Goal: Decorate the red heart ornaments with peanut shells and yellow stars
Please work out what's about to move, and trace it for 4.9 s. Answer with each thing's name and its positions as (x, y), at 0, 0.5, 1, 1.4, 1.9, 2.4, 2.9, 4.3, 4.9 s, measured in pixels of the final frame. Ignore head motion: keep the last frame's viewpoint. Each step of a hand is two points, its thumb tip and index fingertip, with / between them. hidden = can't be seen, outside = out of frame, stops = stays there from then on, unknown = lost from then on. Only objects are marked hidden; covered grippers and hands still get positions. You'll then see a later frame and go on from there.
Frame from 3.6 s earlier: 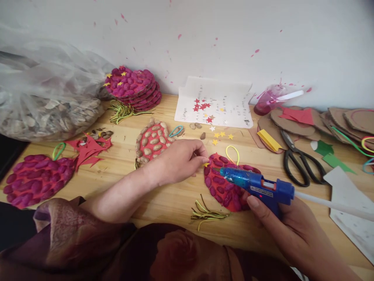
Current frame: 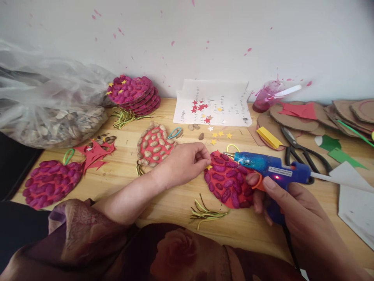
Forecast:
blue hot glue gun: (278, 172) (276, 172) (273, 173) (272, 173) (272, 173) (271, 173) (279, 176) (290, 175) (290, 175)
left hand: (209, 162)/(208, 164) (207, 163)/(206, 164) (207, 162)/(204, 164) (207, 160)/(204, 163) (207, 156)/(204, 159) (206, 162)/(213, 164) (206, 160)/(211, 163) (209, 138)/(212, 139) (208, 137)/(209, 141)
right hand: (261, 174)/(250, 184) (258, 180)/(254, 205) (257, 181)/(252, 205) (256, 181)/(253, 206) (257, 182)/(254, 208) (256, 182)/(252, 206) (263, 183)/(257, 209) (268, 181)/(265, 208) (268, 182)/(262, 200)

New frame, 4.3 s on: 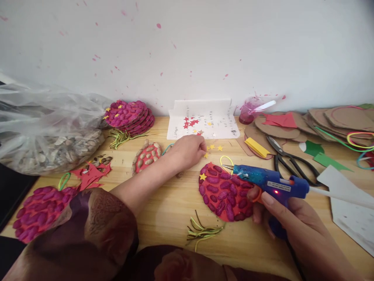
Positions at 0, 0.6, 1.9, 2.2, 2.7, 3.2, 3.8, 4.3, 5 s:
blue hot glue gun: (277, 184) (276, 184) (276, 184) (276, 184) (276, 184) (275, 187) (273, 199) (269, 199) (267, 198)
small yellow star: (206, 155) (206, 155) hidden hidden hidden (208, 156) (213, 173) stops
left hand: (201, 152)/(204, 152) (200, 151)/(201, 154) (205, 158)/(199, 161) (205, 158)/(200, 161) (204, 156)/(202, 160) (206, 155)/(205, 159) (209, 170)/(210, 175) stops
right hand: (257, 192)/(259, 220) (257, 193)/(255, 212) (255, 193)/(256, 215) (257, 193)/(255, 212) (256, 194)/(255, 215) (256, 195)/(261, 221) (262, 211)/(269, 233) (258, 209)/(261, 226) (255, 209)/(263, 228)

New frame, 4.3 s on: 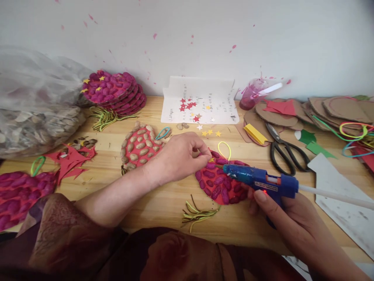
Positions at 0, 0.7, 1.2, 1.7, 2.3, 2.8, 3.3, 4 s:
blue hot glue gun: (266, 183) (263, 182) (261, 184) (286, 165) (282, 166) (280, 166) stops
left hand: (207, 156)/(208, 161) (206, 157)/(207, 161) (207, 157)/(208, 163) (208, 160)/(210, 166) (208, 161)/(211, 168) (208, 160)/(210, 166) (201, 170)/(213, 170) (200, 169)/(211, 167)
right hand: (254, 193)/(255, 209) (252, 193)/(256, 210) (251, 197)/(252, 209) (281, 169)/(260, 177) (277, 170)/(256, 180) (275, 170)/(255, 179) (273, 171)/(253, 180) (272, 171)/(252, 181)

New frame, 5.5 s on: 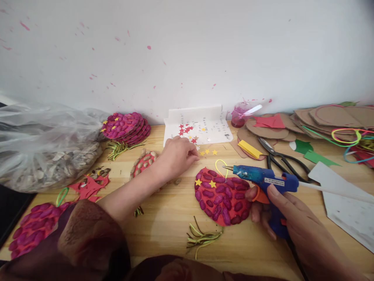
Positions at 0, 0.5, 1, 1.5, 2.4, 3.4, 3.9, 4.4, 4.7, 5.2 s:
blue hot glue gun: (271, 181) (275, 180) (275, 180) (274, 180) (272, 182) (248, 213) (247, 213) (242, 213) (245, 212) (246, 212)
small yellow star: (215, 152) hidden hidden hidden (207, 161) (194, 195) stops
left hand: (195, 156)/(195, 159) (213, 153)/(208, 156) (214, 151)/(209, 154) (214, 153)/(209, 156) (206, 157)/(202, 164) (190, 193)/(190, 199) stops
right hand: (265, 184)/(252, 198) (267, 184)/(253, 196) (267, 184)/(253, 196) (267, 184)/(254, 198) (265, 185)/(251, 196) (239, 229)/(234, 223) (237, 226)/(231, 215) (226, 223)/(224, 214) (235, 227)/(230, 216) (238, 228)/(231, 223)

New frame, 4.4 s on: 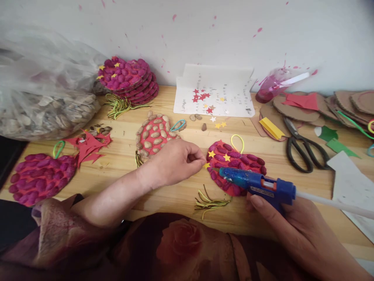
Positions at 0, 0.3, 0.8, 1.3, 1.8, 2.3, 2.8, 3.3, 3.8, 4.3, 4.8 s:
blue hot glue gun: (263, 187) (263, 188) (263, 187) (262, 188) (284, 177) (293, 164) (290, 165) (290, 165) (288, 166) (286, 166) (284, 167)
left hand: (203, 162)/(202, 170) (203, 163)/(202, 170) (203, 163)/(202, 170) (203, 162)/(203, 169) (204, 163)/(205, 169) (207, 166)/(208, 171) (206, 167)/(208, 170) (204, 165)/(208, 167) (206, 161)/(207, 164) (212, 164)/(208, 161) (209, 162)/(207, 161)
right hand: (245, 195)/(238, 186) (251, 199)/(241, 189) (252, 200)/(243, 195) (252, 200)/(245, 198) (271, 184)/(264, 207) (290, 168)/(265, 181) (285, 169)/(266, 182) (284, 171)/(265, 181) (282, 171)/(265, 183) (280, 171)/(266, 187) (278, 170)/(260, 185)

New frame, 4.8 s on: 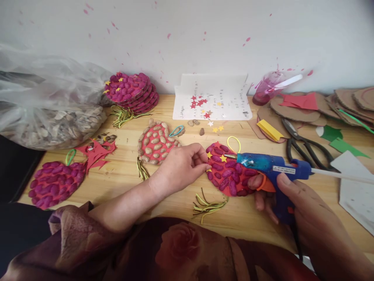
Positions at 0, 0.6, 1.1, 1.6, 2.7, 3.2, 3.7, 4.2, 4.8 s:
blue hot glue gun: (280, 169) (279, 169) (279, 169) (283, 169) (299, 161) (295, 163) (293, 163) (296, 155) (281, 158)
small yellow star: (215, 130) (215, 130) (215, 130) (215, 130) (215, 130) (221, 139) (229, 152) (241, 170) (244, 181)
left hand: (207, 166)/(205, 165) (209, 165)/(205, 164) (202, 147)/(199, 152) (212, 131)/(207, 133) (212, 133)/(210, 137) (214, 129)/(210, 133) (207, 124)/(207, 129) (245, 168)/(237, 173) (244, 182)/(241, 181)
right hand: (273, 172)/(258, 187) (271, 172)/(258, 188) (273, 176)/(261, 196) (278, 172)/(260, 192) (297, 164)/(270, 176) (287, 165)/(267, 187) (287, 167)/(268, 181) (263, 170)/(260, 170) (246, 178)/(251, 180)

